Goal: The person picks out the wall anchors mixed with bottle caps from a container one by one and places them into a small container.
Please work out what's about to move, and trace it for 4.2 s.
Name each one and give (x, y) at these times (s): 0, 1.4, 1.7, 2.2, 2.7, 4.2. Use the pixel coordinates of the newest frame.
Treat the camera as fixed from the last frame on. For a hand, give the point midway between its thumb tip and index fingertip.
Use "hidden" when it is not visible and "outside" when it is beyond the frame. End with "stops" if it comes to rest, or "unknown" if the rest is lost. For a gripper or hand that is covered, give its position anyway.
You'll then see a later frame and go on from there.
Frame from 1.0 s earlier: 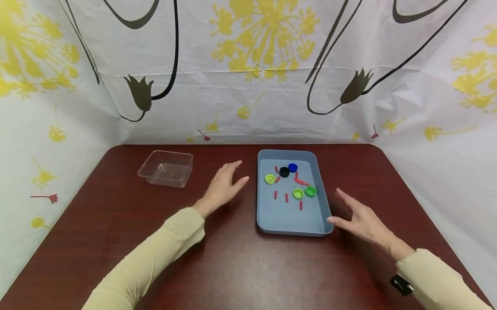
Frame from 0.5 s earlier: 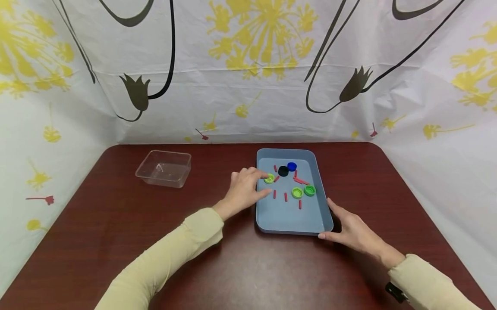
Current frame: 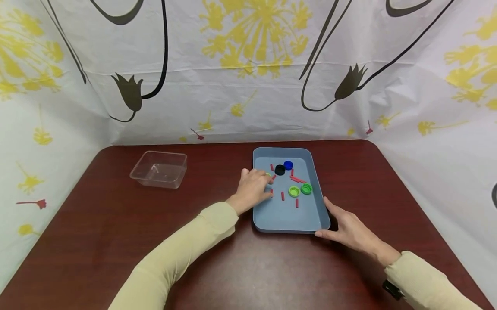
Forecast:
red wall anchor: (272, 192) (273, 185) (240, 174) (185, 156) (174, 164) (176, 172)
left hand: (278, 189) (278, 187) (256, 173) (191, 157) (178, 166) (278, 185)

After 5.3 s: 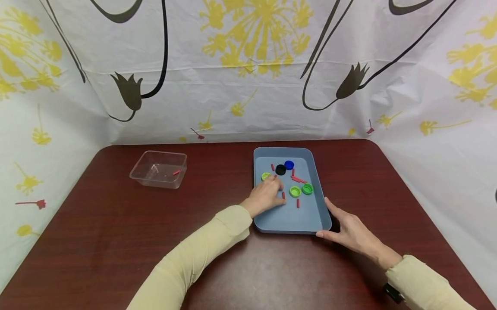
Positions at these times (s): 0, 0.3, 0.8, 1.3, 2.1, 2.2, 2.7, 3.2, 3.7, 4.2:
red wall anchor: (283, 195) (283, 195) (283, 194) (284, 193) (211, 160) (199, 159) (169, 164) (171, 168) (174, 171) (176, 175)
left hand: (289, 196) (289, 196) (288, 196) (290, 194) (217, 163) (204, 161) (175, 166) (174, 168) (215, 167) (267, 184)

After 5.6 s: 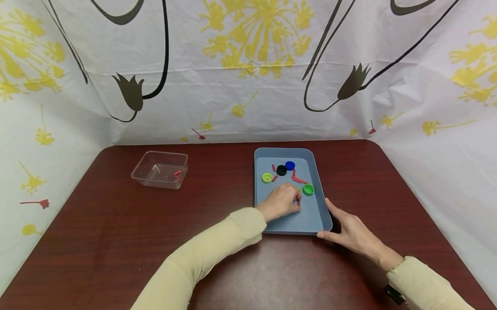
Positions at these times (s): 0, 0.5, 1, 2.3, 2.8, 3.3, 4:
red wall anchor: (299, 203) (299, 203) (298, 200) (181, 160) (171, 167) (174, 174) (177, 183)
left hand: (305, 205) (305, 205) (303, 202) (186, 162) (177, 168) (190, 166) (255, 173)

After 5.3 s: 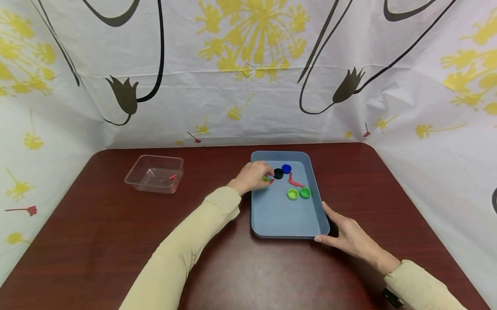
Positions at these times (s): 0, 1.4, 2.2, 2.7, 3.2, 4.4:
red wall anchor: (272, 181) (272, 181) (271, 181) (270, 181) (274, 181) (192, 163)
left hand: (276, 180) (276, 181) (277, 181) (275, 182) (279, 182) (198, 165)

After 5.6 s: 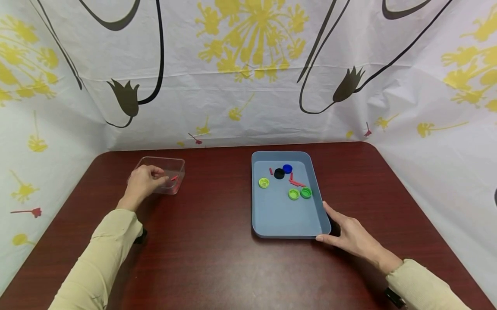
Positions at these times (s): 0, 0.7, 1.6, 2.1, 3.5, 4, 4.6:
red wall anchor: (271, 171) (271, 171) (271, 171) hidden hidden (272, 168) (263, 159)
left hand: (169, 176) (229, 167) (276, 166) (276, 168) (275, 173) (277, 170) (269, 161)

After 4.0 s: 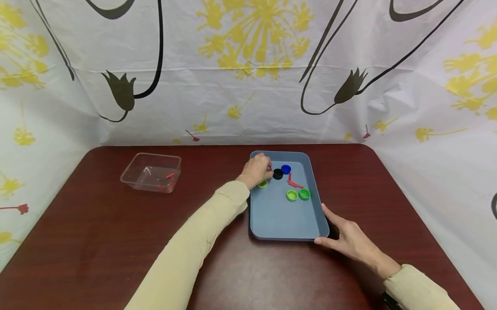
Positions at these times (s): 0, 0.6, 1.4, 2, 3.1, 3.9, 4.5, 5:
red wall anchor: (271, 169) (263, 159) (212, 152) (163, 165) (160, 183) stops
left hand: (276, 170) (269, 161) (218, 154) (170, 167) (215, 168) (293, 177) (294, 184) (296, 180)

